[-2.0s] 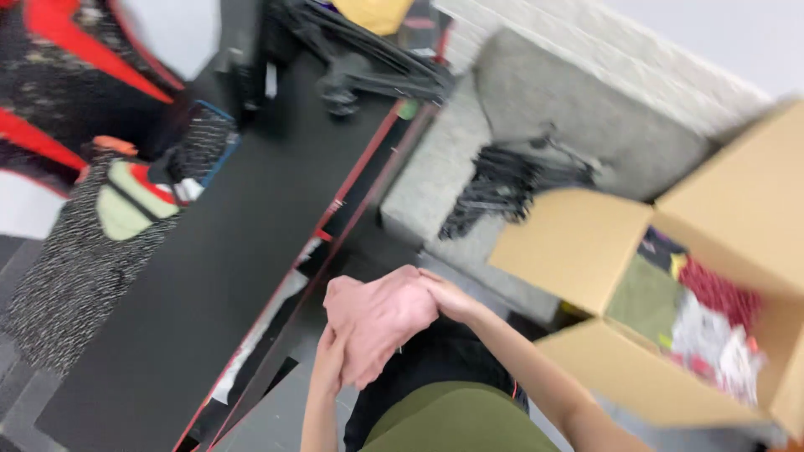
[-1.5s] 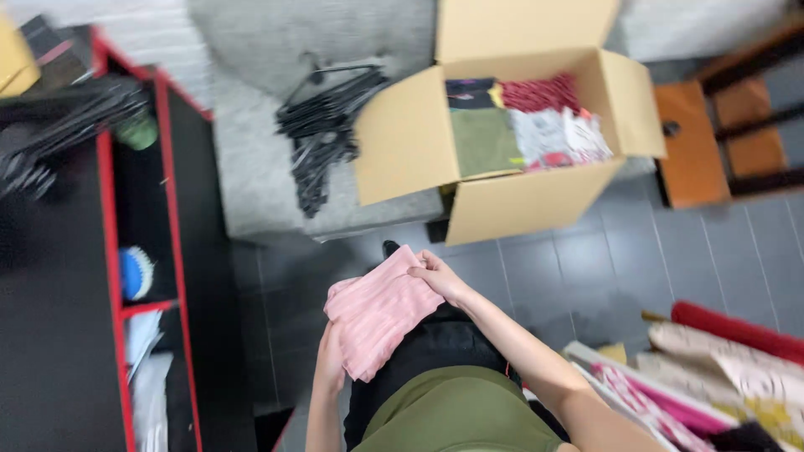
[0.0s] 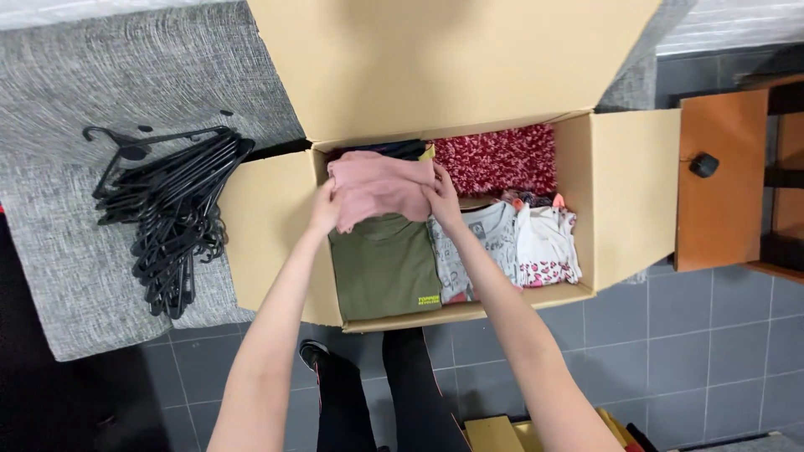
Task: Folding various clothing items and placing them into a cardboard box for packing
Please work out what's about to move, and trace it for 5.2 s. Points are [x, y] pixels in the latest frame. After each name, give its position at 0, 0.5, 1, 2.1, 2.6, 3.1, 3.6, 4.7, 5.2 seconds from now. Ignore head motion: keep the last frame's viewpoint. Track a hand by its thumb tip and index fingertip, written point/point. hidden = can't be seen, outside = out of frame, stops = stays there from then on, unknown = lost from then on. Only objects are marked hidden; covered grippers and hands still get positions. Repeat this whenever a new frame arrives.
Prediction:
left hand: [350, 186]/[344, 177] [346, 222]/[338, 206] outside outside outside outside outside outside outside
right hand: [423, 183]/[431, 161] [438, 206]/[441, 196] [362, 341]/[357, 337] outside outside outside outside outside outside

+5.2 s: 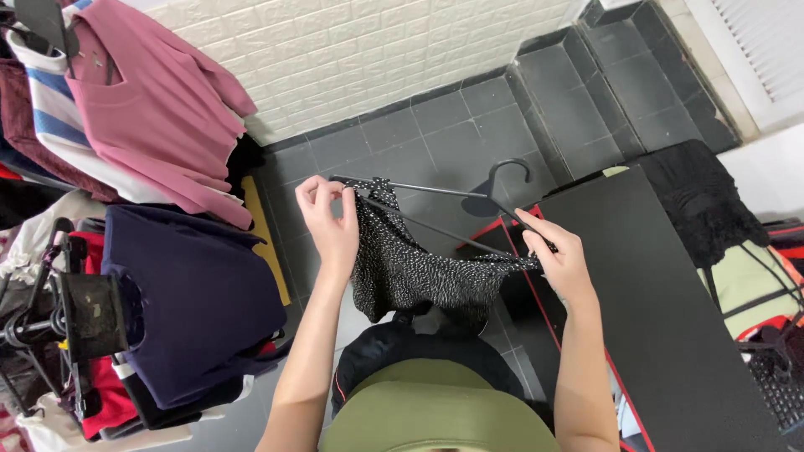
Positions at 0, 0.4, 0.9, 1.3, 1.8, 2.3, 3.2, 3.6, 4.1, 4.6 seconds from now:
black sleeveless top with white dots: [421, 270] [438, 251] [448, 254] [451, 265] [440, 255] [470, 272] [442, 275] [507, 346] [561, 407] [586, 434]
black plastic hanger: [446, 212] [456, 220] [468, 226] [468, 231] [491, 238] [562, 162] [629, 262] [681, 365] outside outside
left hand: [347, 188]/[346, 196] [384, 191]/[379, 190] [383, 191]/[382, 190] [396, 193]/[400, 188] [347, 176]/[352, 177] [492, 271]/[494, 242] [529, 314]/[527, 310] [565, 357]/[569, 359] outside outside
right hand: [526, 233]/[516, 218] [531, 247]/[522, 229] [534, 255]/[529, 236] [533, 266]/[527, 249] [550, 275]/[547, 260] [554, 238]/[543, 236] [578, 305]/[573, 298] [609, 375]/[604, 368] outside outside

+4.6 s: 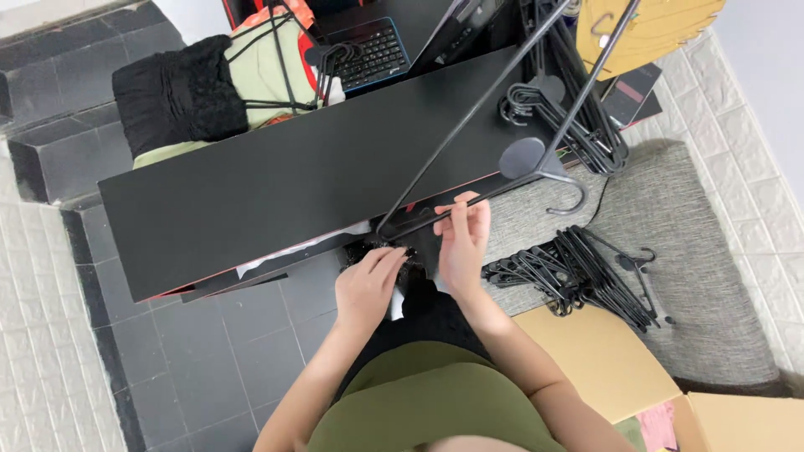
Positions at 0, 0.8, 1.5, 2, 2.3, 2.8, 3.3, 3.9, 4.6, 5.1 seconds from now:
black sleeveless top with white dots: [389, 255] [407, 234] [434, 205] [434, 191] [429, 194] [319, 191] [318, 218] [300, 169] [372, 123] [394, 131]
black plastic hanger: [509, 144] [576, 113] [559, 82] stops
left hand: [403, 258]/[402, 250] [385, 234]/[386, 231] [414, 211]/[406, 219] [450, 183]/[440, 176] [333, 189]/[328, 175] [157, 33]/[167, 29] [263, 122]/[278, 141] [221, 69]/[227, 59] outside unknown
right hand: [462, 203]/[459, 200] [573, 154]/[576, 144] [565, 122]/[569, 113] [435, 202]/[440, 199] [536, 187]/[497, 154] [600, 165]/[589, 134] [433, 217]/[435, 213] [453, 242]/[478, 259] [523, 211]/[540, 201] [498, 208]/[489, 210]

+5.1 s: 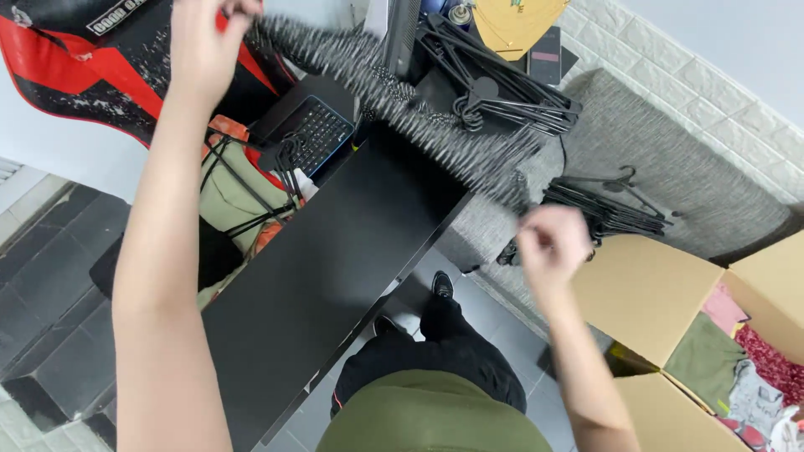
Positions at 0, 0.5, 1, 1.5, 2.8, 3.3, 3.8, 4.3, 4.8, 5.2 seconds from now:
black sleeveless top with white dots: [394, 196] [395, 189] [395, 189] [397, 190] [393, 197] [391, 201] [384, 210] [383, 211] [394, 215] [404, 216]
right hand: [524, 216]/[520, 224] [413, 297]/[415, 276] [420, 255]/[427, 237] [437, 257]/[437, 247] [334, 348]/[331, 352] [337, 355]/[323, 354] [455, 232]/[462, 224] [454, 229]/[464, 201] [475, 235]/[473, 221] [501, 265]/[495, 257]

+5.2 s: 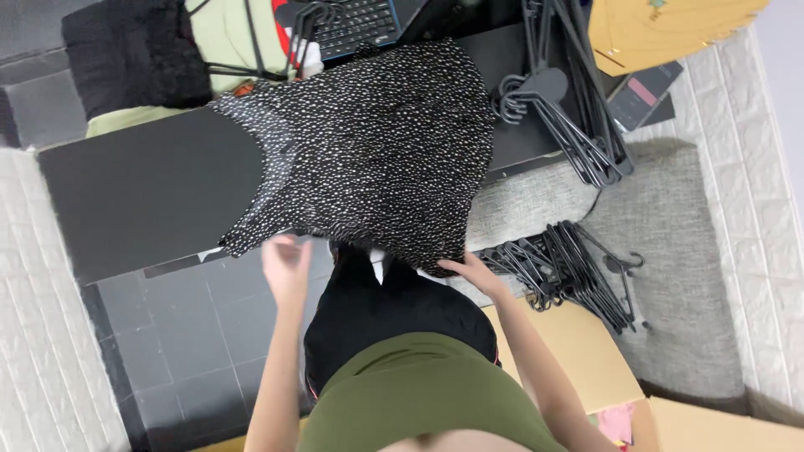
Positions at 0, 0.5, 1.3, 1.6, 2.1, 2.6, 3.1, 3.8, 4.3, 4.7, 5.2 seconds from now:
black sleeveless top with white dots: [377, 157] [370, 151] [356, 127] [345, 123] [338, 137] [328, 148] [324, 148] [319, 155] [298, 139] [310, 140] [324, 158]
left hand: [309, 244]/[293, 243] [221, 250]/[227, 249] [225, 226]/[204, 194] [299, 153]/[274, 113] [295, 159]/[257, 120] [227, 138]/[207, 107] [209, 149]/[183, 147] [274, 91]/[275, 94] [242, 80]/[248, 66] [237, 82]/[239, 68] [237, 156]/[236, 135]
right hand: [432, 263]/[437, 253] [492, 223]/[491, 209] [449, 147]/[467, 132] [396, 119]/[414, 81] [387, 153]/[405, 119] [380, 164]/[401, 131] [379, 162]/[401, 131] [322, 113]/[330, 79] [260, 92]/[273, 74] [373, 68]/[377, 59] [410, 161]/[404, 147]

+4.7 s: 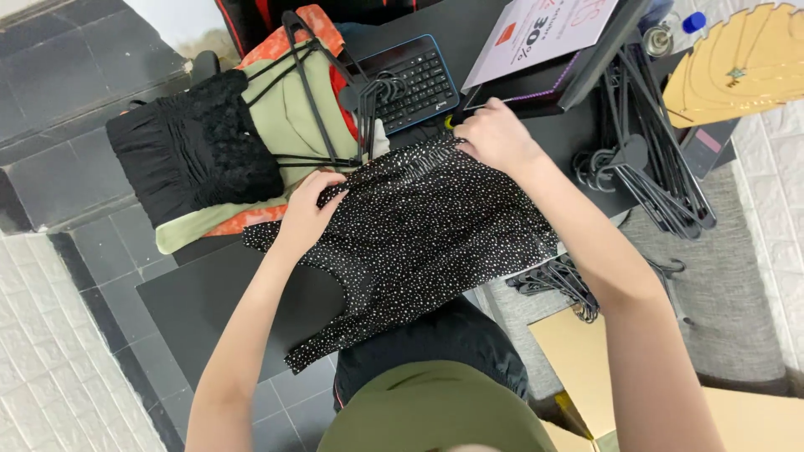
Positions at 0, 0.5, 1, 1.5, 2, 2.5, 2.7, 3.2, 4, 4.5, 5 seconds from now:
black sleeveless top with white dots: [415, 232] [421, 242] [428, 249] [429, 243] [429, 243] [434, 231] [441, 235] [470, 217] [476, 205] [519, 198] [521, 203]
left hand: [347, 193]/[348, 180] [329, 248]/[328, 230] [283, 266]/[284, 261] [317, 287]/[309, 264] [350, 266]/[338, 246] [281, 270]/[277, 266] [290, 273]/[288, 270] [433, 248]/[427, 235] [371, 243]/[389, 227] [530, 184]/[511, 179] [531, 159]/[525, 139]
right hand: [461, 149]/[465, 141] [510, 237]/[507, 226] [518, 224]/[507, 221] [461, 211]/[465, 176] [442, 233]/[446, 203] [344, 345]/[328, 339] [357, 336]/[352, 337] [463, 254]/[467, 237] [426, 292]/[407, 274] [559, 229]/[544, 224] [553, 227]/[566, 218]

